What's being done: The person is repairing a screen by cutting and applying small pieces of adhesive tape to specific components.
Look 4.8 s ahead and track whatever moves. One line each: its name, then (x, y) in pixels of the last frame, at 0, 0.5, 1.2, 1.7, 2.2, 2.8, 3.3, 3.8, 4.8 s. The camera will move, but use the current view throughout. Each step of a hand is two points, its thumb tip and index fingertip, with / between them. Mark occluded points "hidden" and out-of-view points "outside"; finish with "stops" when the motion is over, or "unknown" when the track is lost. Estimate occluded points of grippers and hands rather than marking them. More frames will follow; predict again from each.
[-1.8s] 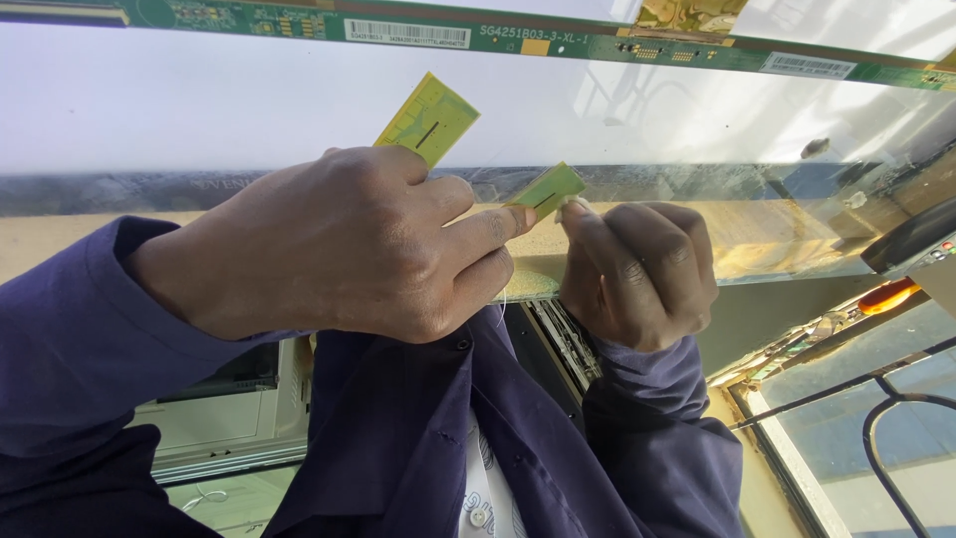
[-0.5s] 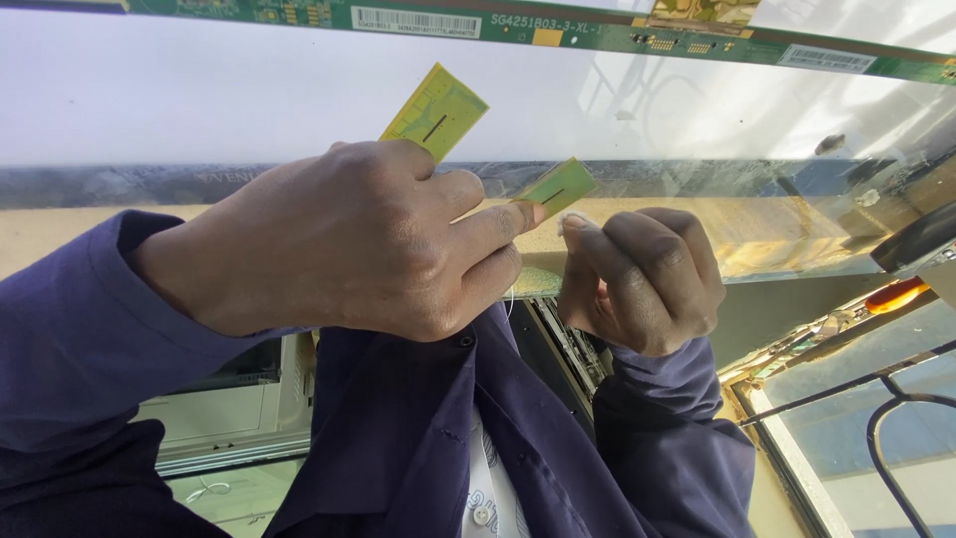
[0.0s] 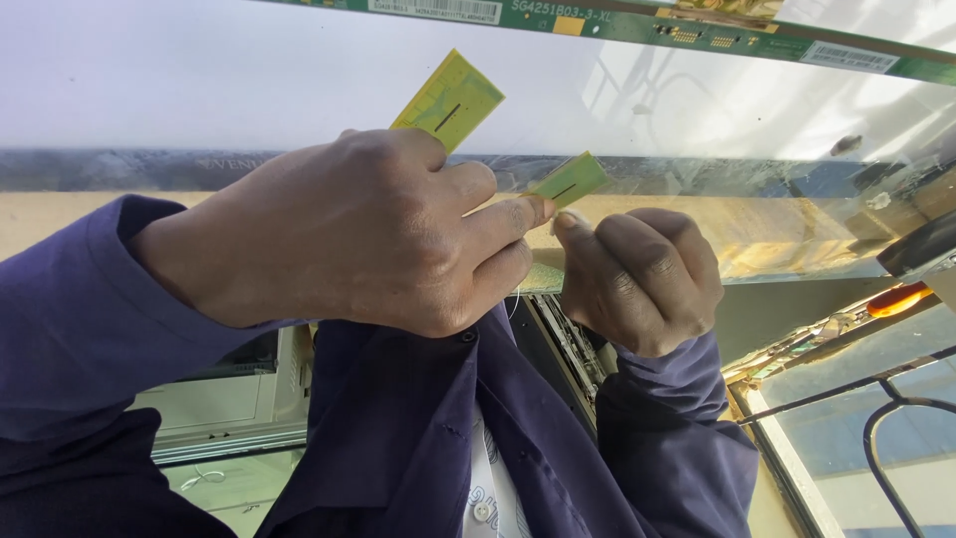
small white cotton wad: (569, 218) (570, 229) (553, 227) (558, 233) (563, 229) (562, 226) (565, 214) (583, 200) (703, 228)
thin white adhesive tape strip: (517, 302) (513, 301) (512, 305) (509, 301) (513, 301) (511, 299) (517, 296) (518, 292) (535, 276)
left hand: (500, 193)/(451, 229) (496, 187)/(442, 238) (507, 192)/(447, 227) (514, 205)/(448, 231) (493, 185)/(438, 235) (484, 179)/(428, 241) (490, 187)/(446, 228) (492, 202)/(450, 233) (505, 171)/(476, 209)
right hand: (583, 229)/(565, 226) (589, 235)/(567, 239) (569, 236)/(551, 235) (581, 242)/(556, 242) (582, 235)/(560, 237) (580, 224)/(569, 233) (579, 209)/(570, 224) (604, 205)/(596, 220) (707, 234)/(692, 234)

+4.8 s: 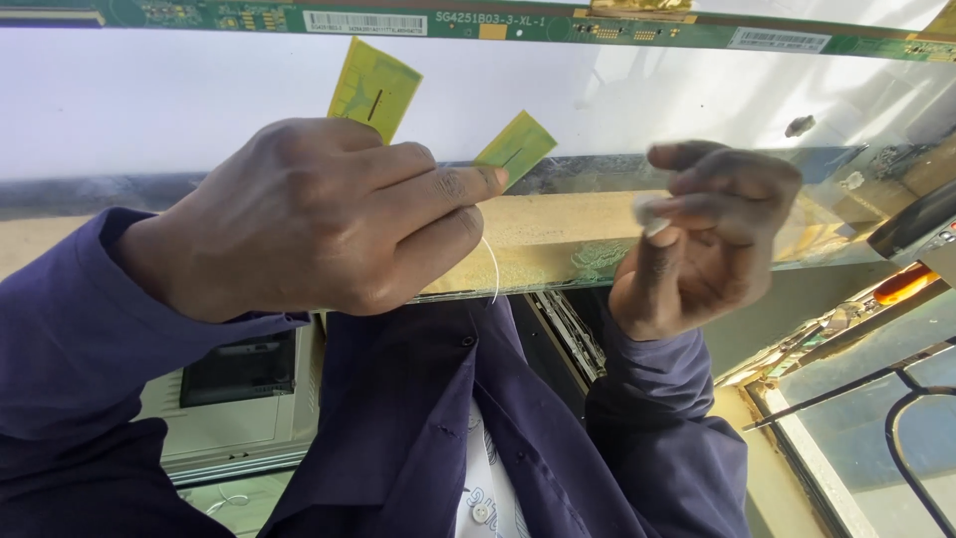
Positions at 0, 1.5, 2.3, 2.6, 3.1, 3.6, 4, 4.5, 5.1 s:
small white cotton wad: (650, 214) (508, 216) (507, 209) (521, 214) (525, 211) (533, 204) (524, 197) (551, 195) (552, 190)
thin white adhesive tape strip: (494, 269) (476, 287) hidden hidden hidden hidden hidden (476, 282) (478, 282)
left hand: (458, 172)/(435, 209) (470, 194)/(445, 204) (446, 189)/(447, 209) (446, 190)/(457, 205) (455, 196)/(434, 219) (449, 191)/(432, 216) (444, 188)/(432, 219) (447, 189)/(427, 218) (452, 191)/(422, 219)
right hand: (653, 219)/(642, 221) (509, 221)/(512, 217) (529, 219)/(513, 225) (538, 210)/(521, 221) (540, 209)/(526, 224) (554, 204)/(537, 217) (546, 193)/(518, 208) (558, 194)/(545, 208) (563, 186)/(549, 202)

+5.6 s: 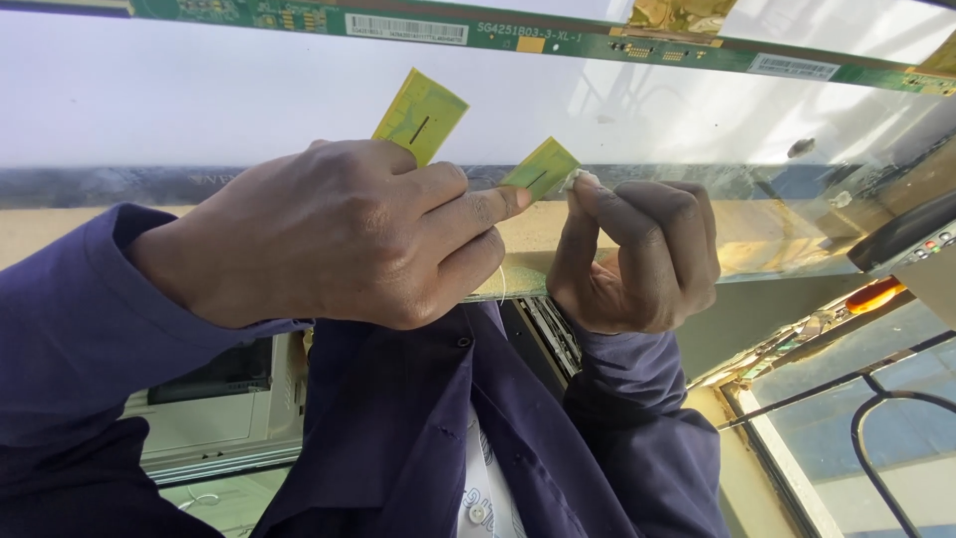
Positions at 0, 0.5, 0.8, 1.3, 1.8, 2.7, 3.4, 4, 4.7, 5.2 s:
small white cotton wad: (577, 179) (582, 179) (586, 178) (603, 182) (579, 208) (573, 222) (657, 217) (652, 294) (757, 200) (757, 200)
thin white adhesive tape strip: (503, 281) (500, 283) (501, 283) (502, 285) (499, 287) hidden (496, 303) (514, 322) (617, 336) (590, 342)
left hand: (473, 196)/(451, 219) (472, 199)/(453, 221) (474, 191)/(454, 217) (483, 197)/(447, 225) (482, 198)/(448, 223) (483, 211)/(447, 229) (481, 213)/(469, 228) (501, 239)/(493, 242) (562, 286)/(568, 285) (559, 333)/(565, 315)
right hand: (594, 177)/(583, 191) (602, 180)/(597, 197) (607, 180)/(597, 202) (614, 184)/(605, 195) (591, 203)/(588, 219) (574, 230)/(574, 232) (667, 236)/(672, 236) (698, 323)/(716, 311) (747, 338)/(723, 314) (632, 364)/(595, 358)

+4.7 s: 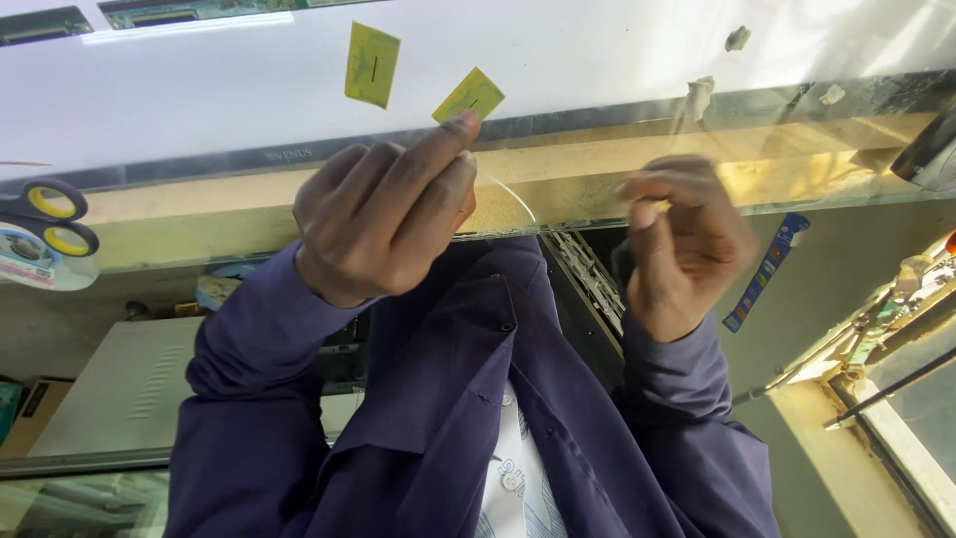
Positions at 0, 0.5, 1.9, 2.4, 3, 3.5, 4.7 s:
thin white adhesive tape strip: (517, 200) (508, 217) (496, 247) (490, 229) (486, 231) (494, 230) (484, 198)
left hand: (458, 158)/(466, 159) (475, 206)/(478, 191) (434, 219)/(458, 208) (443, 219)/(446, 219) (430, 214)/(446, 211) (431, 202)/(455, 190) (443, 197)/(434, 214)
right hand: (647, 198)/(637, 189) (551, 236)/(527, 239) (535, 246)/(544, 249) (536, 226)/(546, 228) (530, 227)/(540, 229) (528, 232)/(537, 237) (528, 186)/(543, 195)

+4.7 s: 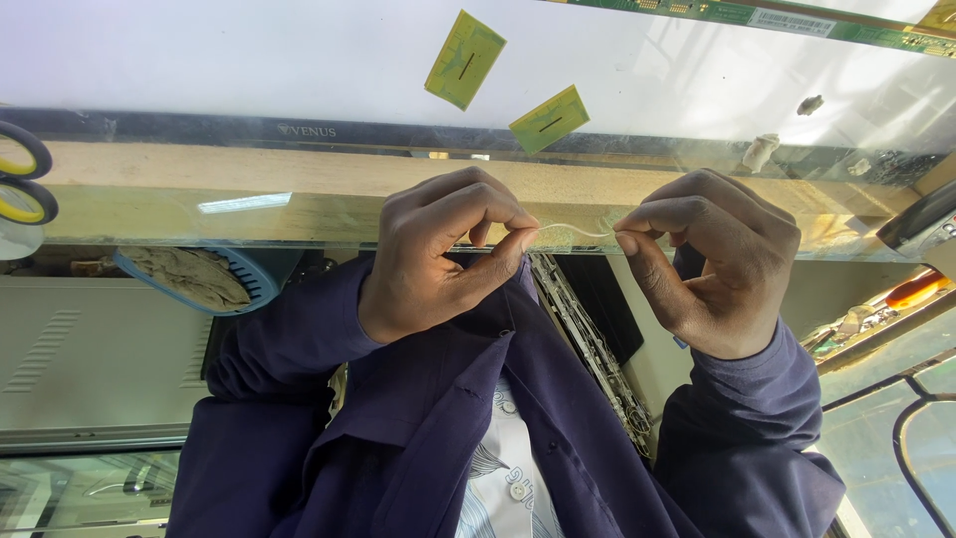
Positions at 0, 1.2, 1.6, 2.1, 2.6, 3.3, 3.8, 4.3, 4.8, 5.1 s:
thin white adhesive tape strip: (574, 229) (551, 133) (552, 129) (553, 128) (553, 128) (548, 123) stops
left hand: (532, 221)/(522, 239) (509, 144)/(506, 168) (501, 142)/(498, 171) (494, 140)/(497, 174) (501, 139)/(499, 174) (488, 136)/(488, 179) (491, 139)/(491, 181) (481, 136)/(486, 182) stops
right hand: (621, 223)/(628, 232) (590, 99)/(604, 125) (588, 98)/(603, 121) stops

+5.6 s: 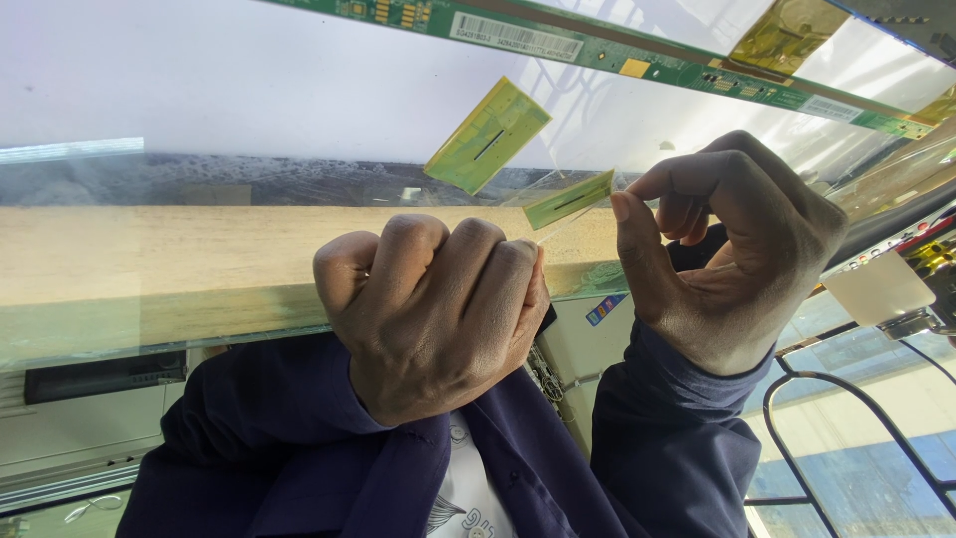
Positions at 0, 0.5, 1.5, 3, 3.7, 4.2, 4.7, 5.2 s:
left hand: (487, 234)/(497, 293) (496, 231)/(499, 290) (482, 241)/(500, 295) (529, 280)/(526, 264) (528, 253)/(523, 234) (529, 255)/(539, 235) stops
right hand: (622, 179)/(636, 207) (619, 180)/(633, 199) (603, 170)/(668, 210) (604, 171)/(664, 205) stops

